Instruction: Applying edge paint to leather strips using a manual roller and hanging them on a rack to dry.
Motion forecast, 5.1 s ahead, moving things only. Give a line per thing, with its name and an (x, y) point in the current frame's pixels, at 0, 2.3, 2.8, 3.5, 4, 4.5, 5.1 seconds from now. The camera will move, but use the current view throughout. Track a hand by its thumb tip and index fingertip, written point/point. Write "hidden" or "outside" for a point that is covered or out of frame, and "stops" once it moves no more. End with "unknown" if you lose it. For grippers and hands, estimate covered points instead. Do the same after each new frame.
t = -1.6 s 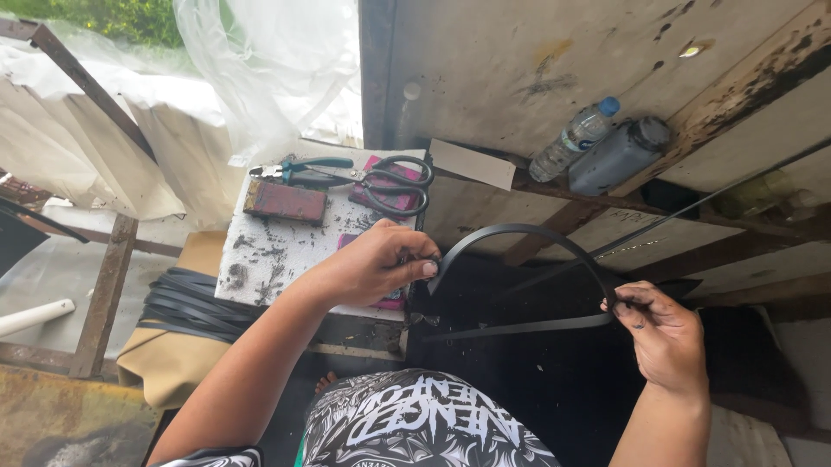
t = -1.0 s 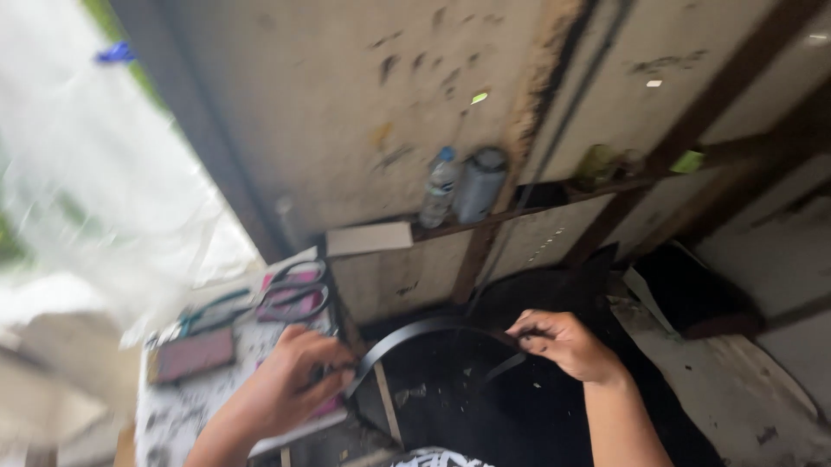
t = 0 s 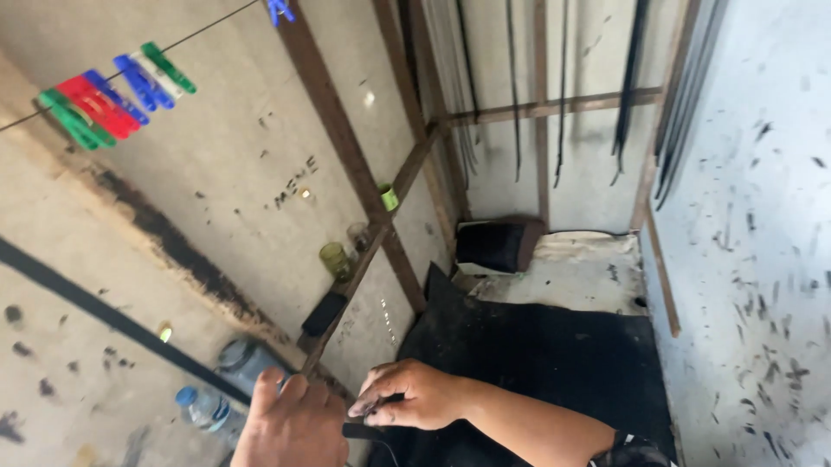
black leather strip: (364, 432) (515, 112) (494, 63) (455, 51) (430, 43) (426, 35) (428, 34)
left hand: (330, 426)/(324, 420) (440, 233)/(437, 228) outside outside outside outside outside
right hand: (368, 419)/(354, 411) (515, 51)/(514, 43) (486, 19)/(485, 14) outside outside outside outside

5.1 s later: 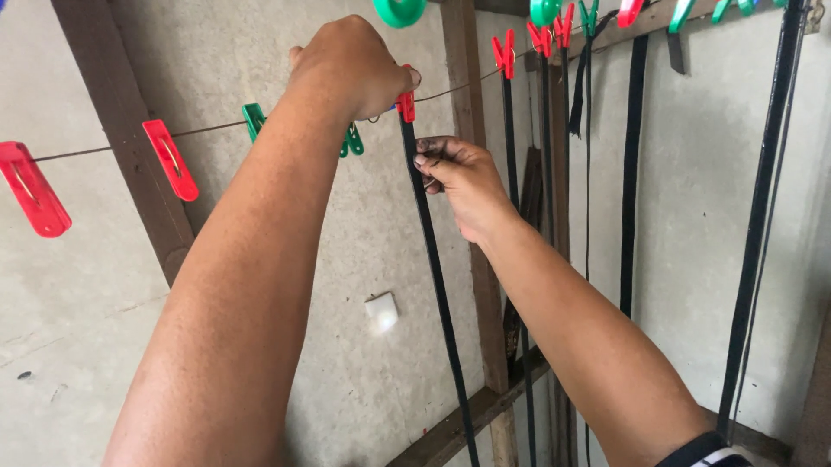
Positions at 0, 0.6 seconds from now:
red clothespin: (406, 104) (425, 101)
left hand: (415, 71)/(375, 89) (421, 72)/(402, 62)
right hand: (419, 161)/(417, 151) (458, 293)/(434, 309)

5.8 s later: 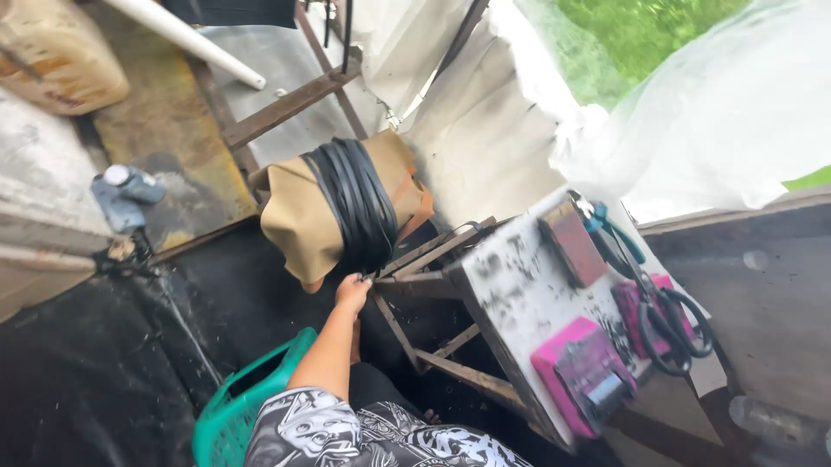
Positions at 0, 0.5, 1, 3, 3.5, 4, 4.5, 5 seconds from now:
black leather strip: hidden hidden hidden hidden hidden (359, 220) (410, 333) (434, 344)
left hand: (372, 278)/(362, 273) (389, 216)/(374, 208) (388, 207)/(371, 200) (379, 207)/(366, 205) (372, 204)/(367, 202) (382, 275)/(386, 275) (396, 309)/(401, 309) (394, 239)/(405, 233)

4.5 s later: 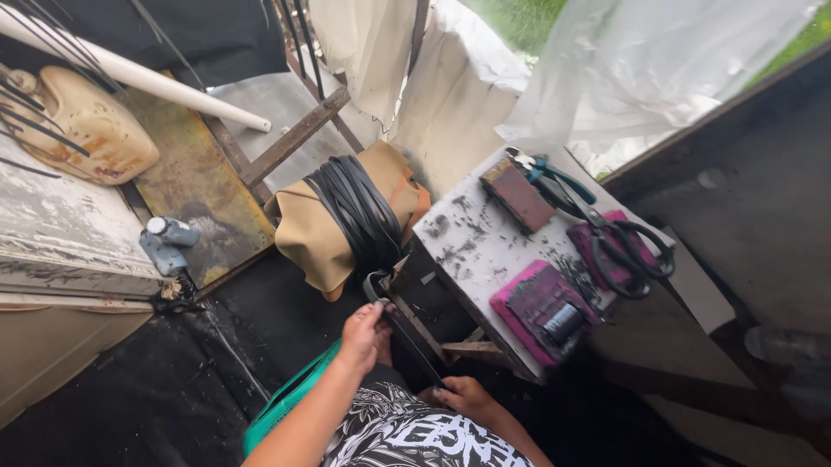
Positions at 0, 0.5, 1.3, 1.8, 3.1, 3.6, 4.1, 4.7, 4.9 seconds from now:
black leather strip: (400, 324) (421, 329) (396, 329) (445, 347) (524, 398) (504, 333) (525, 275) (542, 261) (538, 263)
left hand: (381, 303)/(386, 303) (354, 238)/(363, 231) (224, 178)/(229, 182) unknown
right hand: (436, 395)/(435, 399) (500, 458)/(495, 437) outside/(581, 465) outside/(625, 457) (568, 458)/(615, 417) (567, 398)/(572, 383) (585, 354)/(587, 335) (598, 331)/(601, 314) (590, 326)/(590, 318)

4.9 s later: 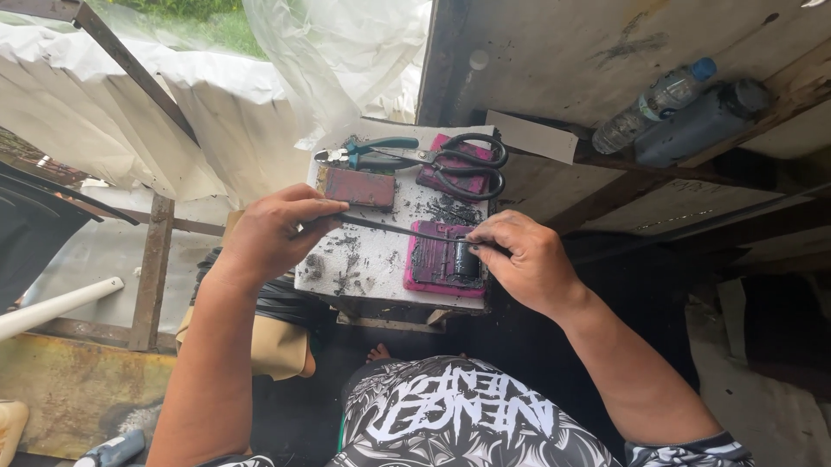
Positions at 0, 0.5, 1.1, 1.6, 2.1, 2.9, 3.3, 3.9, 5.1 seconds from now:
black leather strip: (403, 231) (410, 233) (404, 242) (415, 249) (465, 255) (520, 262) (478, 256) (436, 257) (436, 252)
left hand: (334, 222)/(341, 212) (350, 228)/(358, 220) (345, 233)/(349, 230) (358, 241)/(364, 240) (406, 247)/(409, 248) (466, 256)/(468, 257) (457, 255)/(462, 254) (398, 249)/(401, 251) (384, 251)/(391, 238)
right hand: (474, 244)/(469, 239) (478, 248)/(468, 248) (464, 251)/(457, 254) (478, 252)/(473, 257) (529, 257)/(521, 263) (580, 269)/(571, 260) (503, 263)/(491, 260) (485, 263)/(473, 263) (506, 256)/(490, 257)

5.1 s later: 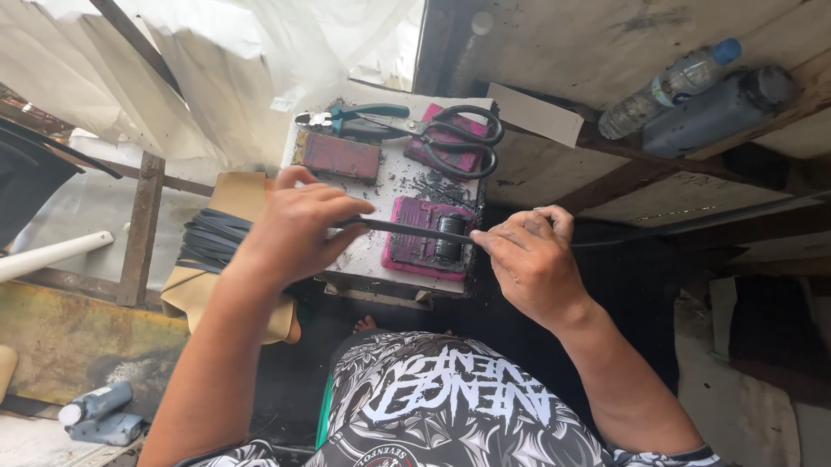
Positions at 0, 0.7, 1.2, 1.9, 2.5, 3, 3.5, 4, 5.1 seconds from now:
black leather strip: (418, 231) (441, 240) (500, 254) (459, 251) (390, 233) (459, 246) (507, 258) (504, 263) (401, 230)
left hand: (363, 226)/(372, 213) (380, 227)/(381, 228) (441, 243)/(440, 241) (426, 243)/(433, 232) (327, 220)/(333, 217) (392, 232)/(393, 234) (445, 245)/(444, 244) (466, 244)/(468, 240) (334, 217)/(340, 216)
right hand: (492, 241)/(475, 241) (516, 253)/(496, 252) (571, 270)/(555, 269) (504, 256)/(487, 250) (475, 249)/(453, 245) (542, 262)/(522, 260) (584, 274)/(570, 269) (566, 267)/(544, 259) (484, 245)/(464, 240)

